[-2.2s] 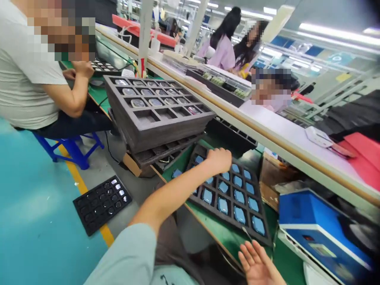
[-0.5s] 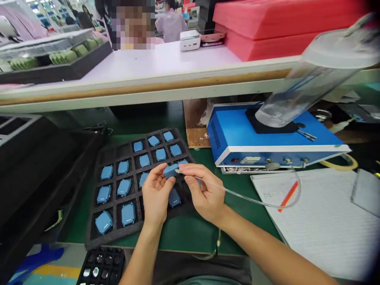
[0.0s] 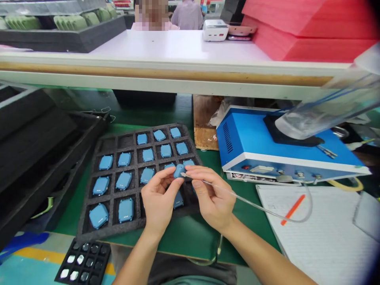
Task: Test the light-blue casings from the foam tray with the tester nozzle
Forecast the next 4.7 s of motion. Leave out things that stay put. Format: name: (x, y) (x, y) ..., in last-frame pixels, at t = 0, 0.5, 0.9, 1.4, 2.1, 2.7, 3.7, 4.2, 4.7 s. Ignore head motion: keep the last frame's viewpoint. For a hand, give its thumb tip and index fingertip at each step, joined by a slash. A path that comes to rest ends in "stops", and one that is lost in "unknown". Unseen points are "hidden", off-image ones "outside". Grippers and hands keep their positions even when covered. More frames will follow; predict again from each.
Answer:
tester nozzle with clear tube: (185, 175) (182, 173) (181, 174) (185, 172) (202, 167) (199, 168) (197, 169) (199, 168) (196, 178)
left hand: (184, 178)/(175, 169) (184, 178)/(176, 170) (183, 178)/(176, 170) (183, 177)/(175, 169) (181, 173)/(171, 165) stops

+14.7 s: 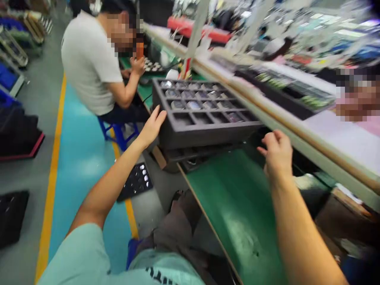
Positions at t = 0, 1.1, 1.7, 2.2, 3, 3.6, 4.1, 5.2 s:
black foam tray of glossy dark-faced casings: (135, 181) (134, 185) (124, 185) outside (228, 234) (267, 204) (274, 205) (274, 205)
light-blue casing: hidden (149, 190) (144, 183) (106, 206) (326, 279) (291, 265) (295, 264) (341, 264)
light-blue casing: hidden (148, 184) (142, 177) (99, 178) (285, 223) (298, 237) stops
left hand: (162, 114)/(162, 108) (119, 199)/(118, 201) unknown
right hand: (267, 135)/(267, 133) (149, 186)/(151, 186) (141, 177)/(143, 177) (102, 188)/(104, 189) (335, 252)/(325, 253) outside outside outside

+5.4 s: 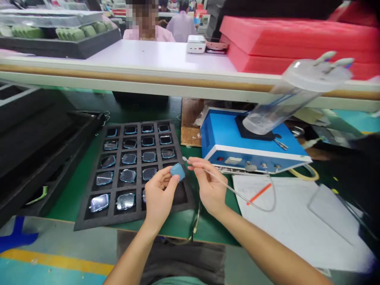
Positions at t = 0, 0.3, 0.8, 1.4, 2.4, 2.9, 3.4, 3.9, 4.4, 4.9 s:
tester nozzle with clear tube: (186, 160) (186, 168) (186, 168) (185, 169) (188, 165) stops

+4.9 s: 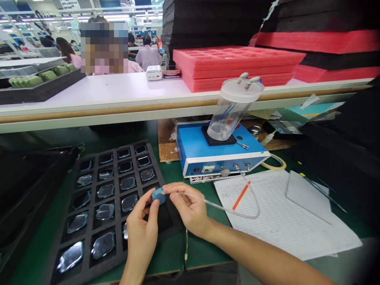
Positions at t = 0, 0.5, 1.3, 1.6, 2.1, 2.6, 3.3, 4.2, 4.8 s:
tester nozzle with clear tube: (165, 192) (175, 184) (164, 194) (163, 195) (164, 194) (166, 190) (164, 193) (164, 191) (169, 188)
light-blue casing: (159, 196) (163, 217) stops
light-blue casing: hidden (159, 191) (160, 195) (159, 195) (160, 195) (160, 192) (159, 194) (160, 192) (155, 184)
left hand: (156, 197)/(156, 188) (157, 200)/(162, 193) (165, 200)/(163, 193) (165, 200)/(163, 193) (165, 201)/(164, 194) (165, 196)/(161, 190) (165, 199)/(162, 192) (165, 197)/(161, 190) (154, 188)/(159, 182)
right hand: (175, 191)/(168, 192) (183, 183)/(178, 184) (174, 195)/(168, 195) (174, 194)/(168, 195) (174, 195)/(168, 196) (173, 192)/(167, 192) (173, 194)/(167, 195) (173, 192)/(166, 193) (179, 189)/(173, 188)

